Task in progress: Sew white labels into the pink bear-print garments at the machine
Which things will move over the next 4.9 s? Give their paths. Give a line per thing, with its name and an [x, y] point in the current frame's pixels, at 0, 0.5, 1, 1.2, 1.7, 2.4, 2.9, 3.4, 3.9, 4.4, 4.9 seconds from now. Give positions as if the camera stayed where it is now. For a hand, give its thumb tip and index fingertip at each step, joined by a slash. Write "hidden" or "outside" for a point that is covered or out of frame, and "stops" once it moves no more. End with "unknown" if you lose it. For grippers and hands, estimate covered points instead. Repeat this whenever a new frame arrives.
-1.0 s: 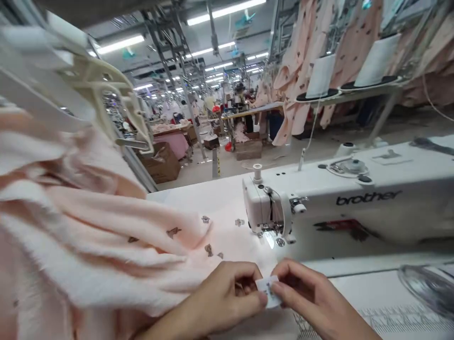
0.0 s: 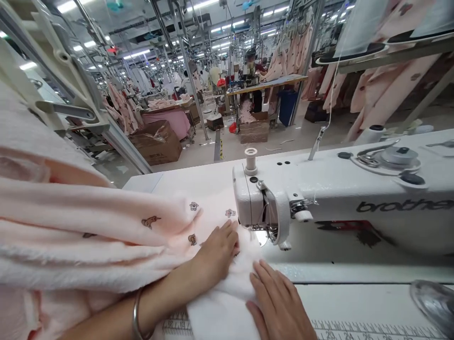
pink bear-print garment: [121, 246] [127, 246] [132, 247] [132, 247] [133, 246] [130, 244] [133, 243] [136, 236] [140, 234] [141, 233] [141, 230]
small white label: [249, 272] [253, 263] [254, 256] [254, 256] [254, 257] [253, 257] [255, 257] [252, 246] [250, 238] [252, 237] [251, 232]
left hand: [234, 249]/[241, 251] [250, 253]/[248, 259] [248, 252]/[247, 257] [247, 254]/[247, 258] [247, 253]/[247, 257] [245, 275]/[254, 263] [250, 301]/[253, 267] [243, 288]/[252, 257] [241, 274]/[249, 247] [241, 270]/[251, 247] [241, 255]/[248, 237]
right hand: [251, 298]/[249, 277] [264, 277]/[265, 276] [265, 281]/[259, 261] [265, 281]/[260, 263] [266, 280]/[260, 263] [265, 278]/[258, 262] [267, 279]/[259, 263] [263, 269]/[254, 253] [259, 258]/[252, 244] [260, 261]/[253, 243] [262, 257]/[255, 240]

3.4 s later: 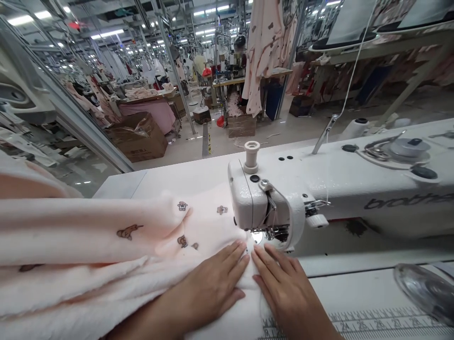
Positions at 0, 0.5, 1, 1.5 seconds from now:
pink bear-print garment: [113, 253] [119, 250] [121, 248] [120, 244]
small white label: [250, 247] [247, 239] [249, 238] [247, 233]
left hand: [243, 294]/[250, 259] [240, 279]/[247, 248] [240, 275]/[248, 249] [239, 259]/[245, 238]
right hand: [262, 272]/[252, 254] [258, 260]/[249, 245] [259, 263]/[251, 244] [260, 259]/[252, 241]

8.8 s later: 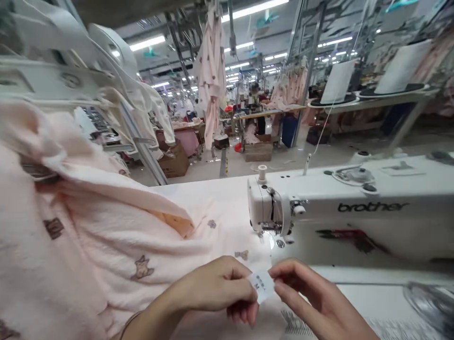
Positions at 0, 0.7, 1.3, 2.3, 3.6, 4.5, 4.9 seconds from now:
pink bear-print garment: [121, 241] [121, 241] [166, 250] [179, 242] [177, 241] stops
small white label: [262, 285] [256, 277] [257, 244] [267, 256] stops
left hand: [251, 299]/[253, 328] [258, 269]/[250, 273] [251, 239]/[250, 245] [262, 253]/[260, 258] [261, 293]/[269, 266] [257, 288]/[268, 264] [257, 289]/[266, 264]

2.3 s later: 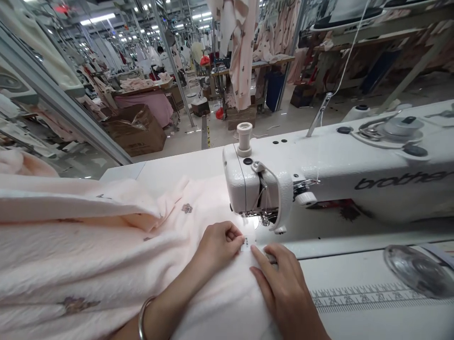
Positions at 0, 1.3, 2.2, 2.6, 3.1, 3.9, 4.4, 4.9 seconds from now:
pink bear-print garment: [124, 255] [118, 255] [120, 253] [120, 252] [119, 253] [122, 245] [124, 244] [127, 238]
small white label: [248, 241] [249, 243] [250, 243] [249, 243] [250, 243] [242, 225] [242, 223] [243, 220]
left hand: [243, 237]/[241, 243] [242, 289]/[251, 255] [238, 279]/[250, 251] [238, 280]/[248, 251] [238, 280]/[248, 252] [233, 260]/[243, 234] [234, 257]/[244, 234] [235, 247]/[241, 229]
right hand: [258, 267]/[255, 249] [259, 267]/[254, 249] [261, 268]/[255, 249] [260, 267]/[256, 250] [261, 269]/[259, 248] [254, 244]/[247, 230] [253, 243]/[247, 227] [255, 242]/[247, 224]

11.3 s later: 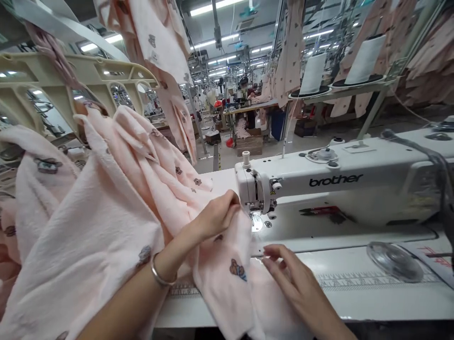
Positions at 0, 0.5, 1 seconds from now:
pink bear-print garment: [152, 222] [159, 228] [157, 238]
left hand: [236, 207]/[237, 208] [150, 145]/[141, 132] [192, 184]/[194, 184]
right hand: [268, 261]/[267, 254] [304, 288]/[293, 297] [314, 266]/[308, 263]

